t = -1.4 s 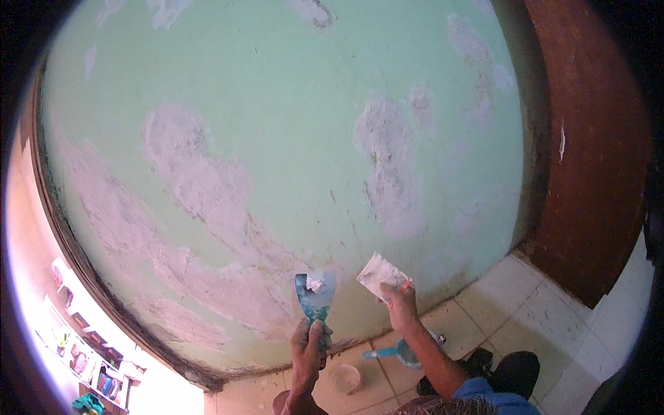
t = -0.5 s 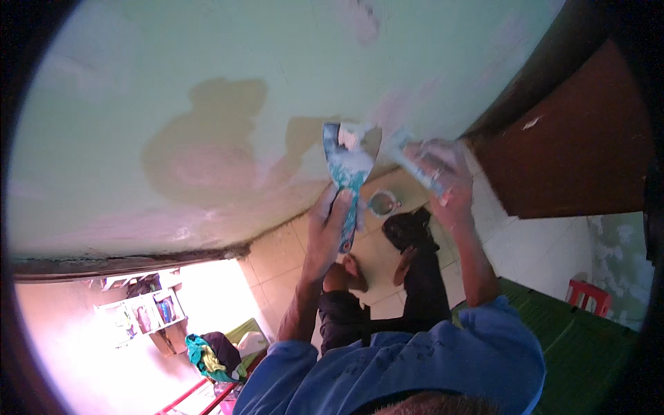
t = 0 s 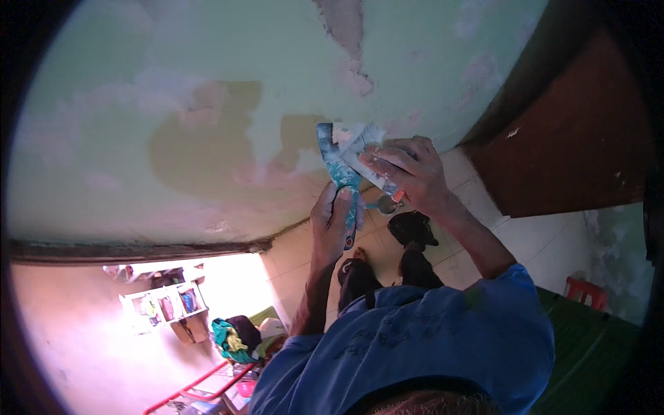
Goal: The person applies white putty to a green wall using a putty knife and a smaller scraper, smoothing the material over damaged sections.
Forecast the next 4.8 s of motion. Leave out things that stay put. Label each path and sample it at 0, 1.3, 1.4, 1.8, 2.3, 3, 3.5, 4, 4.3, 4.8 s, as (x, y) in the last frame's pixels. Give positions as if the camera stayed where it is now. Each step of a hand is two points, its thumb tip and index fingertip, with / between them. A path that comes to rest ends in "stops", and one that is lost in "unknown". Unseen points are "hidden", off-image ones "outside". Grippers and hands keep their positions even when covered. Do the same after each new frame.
putty knife with teal handle: (344, 176) (257, 201) stops
flat rectangular scraper with orange edge: (373, 160) (359, 127) (382, 118) (357, 96) (332, 109) (365, 92) (356, 92) (361, 114) (384, 102) (373, 111)
left hand: (342, 191)/(352, 194) (256, 213)/(263, 218) (257, 213)/(263, 219) stops
right hand: (383, 180)/(367, 160) (351, 132)/(362, 114) (369, 123)/(380, 112) (355, 111)/(364, 99) (331, 122)/(341, 98) (350, 107)/(365, 83) (353, 108)/(354, 86) (361, 125)/(364, 105) (372, 112)/(386, 93) (367, 122)/(378, 100)

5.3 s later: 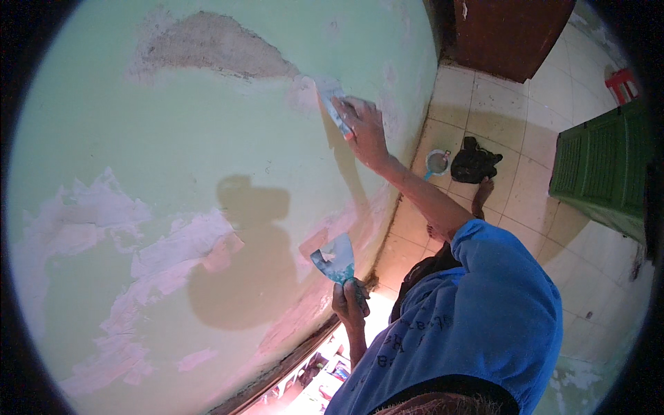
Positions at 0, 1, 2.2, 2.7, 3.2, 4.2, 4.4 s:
flat rectangular scraper with orange edge: (337, 111) (342, 135) (345, 105) (303, 138) (315, 105) (357, 103) (360, 129)
right hand: (348, 124)/(334, 102) (351, 146)/(343, 126) (346, 118)/(345, 101) (316, 154)/(306, 120) (313, 127)/(312, 101) (362, 116)/(357, 97) (363, 135)/(356, 115)

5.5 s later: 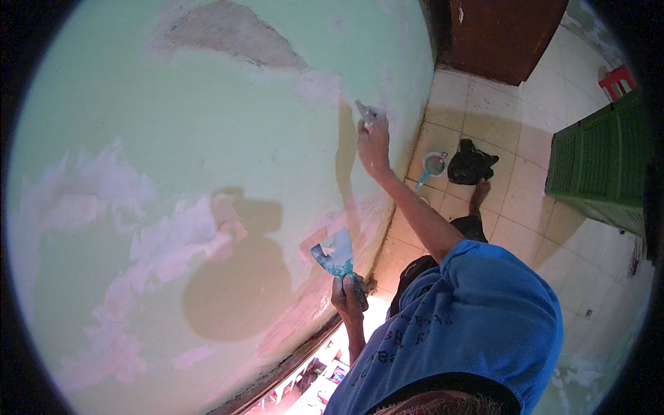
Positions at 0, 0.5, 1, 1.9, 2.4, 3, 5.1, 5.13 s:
putty knife with teal handle: (339, 267) (343, 267) (334, 250) (321, 256) (323, 265) (324, 264) (314, 251) (313, 250)
flat rectangular scraper with orange edge: (365, 114) (337, 104) (367, 190) (331, 81) (279, 114) (285, 68) (313, 241) (317, 240)
left hand: (347, 278)/(356, 280) (349, 278)/(358, 279) (339, 267)/(349, 259) (327, 271)/(339, 269) (331, 279)/(341, 274) (331, 276)/(342, 274) (321, 267)/(334, 257) (321, 266)/(334, 257)
right hand: (356, 128)/(358, 110) (343, 123)/(332, 96) (366, 203)/(348, 183) (337, 101)/(333, 89) (294, 133)/(279, 92) (288, 99)/(273, 54) (340, 245)/(302, 245) (344, 246)/(306, 247)

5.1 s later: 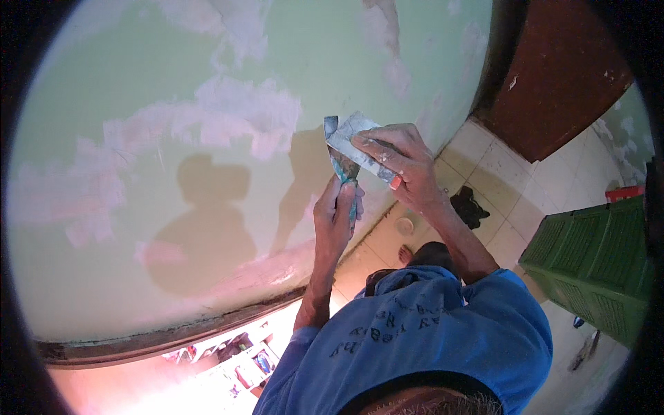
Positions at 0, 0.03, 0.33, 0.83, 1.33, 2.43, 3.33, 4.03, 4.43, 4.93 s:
putty knife with teal handle: (345, 170) (345, 169) (307, 166) (305, 183) (308, 190) (309, 191) (309, 191) (311, 194) stops
flat rectangular scraper with orange edge: (363, 147) (365, 149) (407, 128) outside (341, 20) outside (361, 13) (390, 9) outside (353, 12)
left hand: (347, 183)/(357, 184) (347, 183)/(357, 184) (315, 186)/(328, 187) (307, 196)/(318, 199) (308, 204)/(319, 207) (311, 202)/(322, 208) (311, 203)/(322, 207) (311, 205)/(321, 212) stops
right hand: (378, 163)/(358, 142) (379, 166)/(358, 146) (409, 135)/(403, 126) outside (345, 44)/(341, 7) (366, 11)/outside (377, 28)/(360, 5) (403, 25)/outside outside (356, 28)/(349, 2)

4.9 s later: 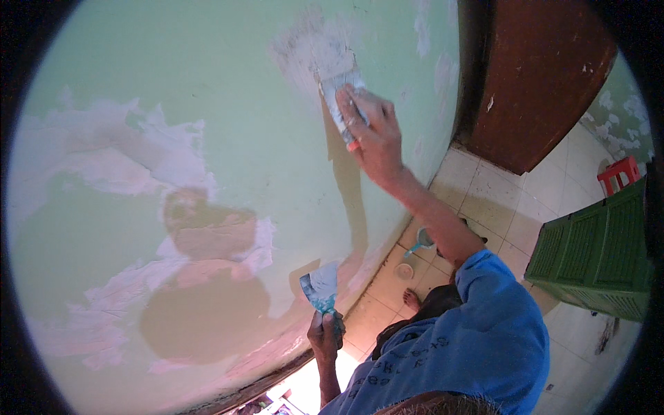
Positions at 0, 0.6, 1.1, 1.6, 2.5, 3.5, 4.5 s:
putty knife with teal handle: (324, 301) (322, 300) (324, 301) (328, 298) (336, 302) (343, 259) (351, 261)
flat rectangular scraper with orange edge: (343, 105) (318, 42) (337, 114) (355, 125) (395, 242) (381, 258) (369, 260)
left hand: (327, 313)/(337, 316) (328, 310)/(338, 311) (328, 313)/(338, 314) (330, 311)/(339, 310) (328, 312)/(349, 301) (348, 275)/(360, 265) (353, 274)/(351, 257)
right hand: (348, 124)/(339, 94) (340, 63)/(322, 29) (344, 136)/(335, 103) (369, 153)/(352, 122) (411, 237)/(397, 228) (391, 271)/(386, 260) (385, 269)/(372, 270)

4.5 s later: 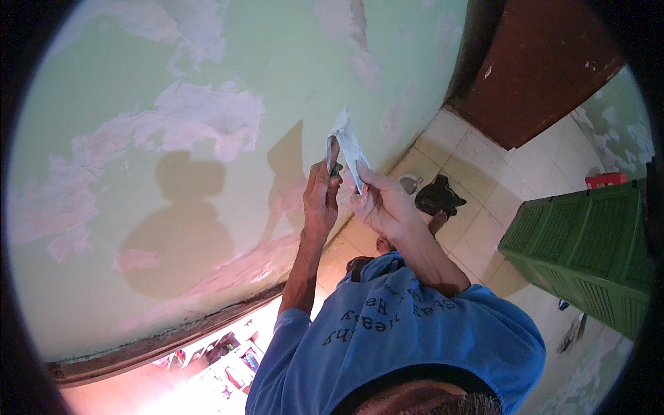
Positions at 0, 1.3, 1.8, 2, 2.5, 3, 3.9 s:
putty knife with teal handle: (332, 161) (337, 165) (352, 179) (349, 178) (340, 155) (331, 186) (421, 213)
flat rectangular scraper with orange edge: (351, 153) (371, 151) (399, 139) (391, 142) (433, 130) (414, 110) (364, 4)
left hand: (333, 177)/(332, 155) (340, 181)/(350, 176) (338, 182)/(350, 190) (339, 186)/(349, 192) (335, 175)/(342, 171) (331, 200)/(335, 178) (425, 223)/(426, 222)
right hand: (366, 162)/(353, 164) (375, 156)/(369, 153) (410, 138)/(416, 129) (407, 146)/(410, 142) (431, 143)/(426, 136) (427, 120)/(418, 111) (374, 5)/(364, 6)

